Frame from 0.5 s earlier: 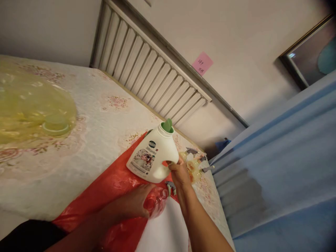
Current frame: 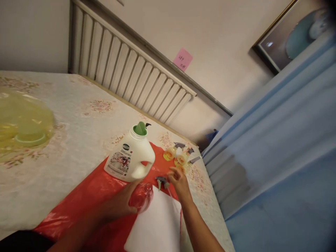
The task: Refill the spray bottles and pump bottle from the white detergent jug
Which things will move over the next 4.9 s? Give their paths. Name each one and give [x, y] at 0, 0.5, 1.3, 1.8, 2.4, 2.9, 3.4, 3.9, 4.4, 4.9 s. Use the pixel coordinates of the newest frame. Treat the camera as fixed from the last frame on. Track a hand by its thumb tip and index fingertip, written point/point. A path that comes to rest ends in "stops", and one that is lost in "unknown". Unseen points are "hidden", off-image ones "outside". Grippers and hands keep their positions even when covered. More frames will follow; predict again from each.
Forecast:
clear pink spray bottle: [142, 197] [142, 197] [144, 195] [128, 190] [133, 203] stops
grey trigger spray head with tube: [162, 182] [162, 182] [162, 182] [162, 182] [162, 182] [162, 181] [159, 180] [170, 170] [177, 165] [151, 178]
left hand: [136, 209]/[145, 179] [148, 204]/[141, 182] [145, 204]/[144, 182] [132, 198]/[125, 175] [135, 212]/[131, 186] [132, 211]/[128, 186] [131, 213]/[127, 187] [132, 214]/[128, 187] [131, 214]/[130, 188] [131, 216]/[131, 188]
right hand: [168, 175]/[168, 169] [162, 224]/[157, 221] [165, 226]/[159, 223] [165, 226]/[159, 223] [164, 226]/[158, 223] [174, 192]/[170, 194] [164, 179]/[166, 175] [172, 176]/[170, 175] [177, 175]/[177, 167] [150, 192]/[150, 183]

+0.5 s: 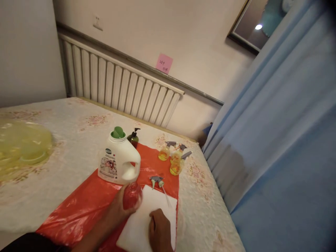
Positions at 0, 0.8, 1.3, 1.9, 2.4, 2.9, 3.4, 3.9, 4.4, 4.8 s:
clear pink spray bottle: [132, 197] [133, 195] [117, 191] [123, 202] [124, 202] [124, 202] [124, 202] [123, 202] [124, 201] [121, 204]
grey trigger spray head with tube: [158, 181] [158, 181] [158, 181] [158, 181] [158, 181] [157, 180] [163, 169] [162, 162] [139, 178] [131, 187]
left hand: [137, 202]/[131, 183] [134, 202]/[133, 182] [121, 198]/[114, 178] [125, 211]/[121, 187] [123, 211]/[119, 188] [122, 212]/[118, 189] [122, 213]/[118, 189] stops
right hand: [154, 221]/[149, 218] [158, 222]/[151, 219] [157, 222]/[151, 219] [157, 222]/[150, 219] [165, 188]/[162, 191] [157, 178]/[159, 175] [159, 174]/[159, 173] [151, 169]/[153, 163] [128, 189]/[128, 181] [123, 198]/[120, 193]

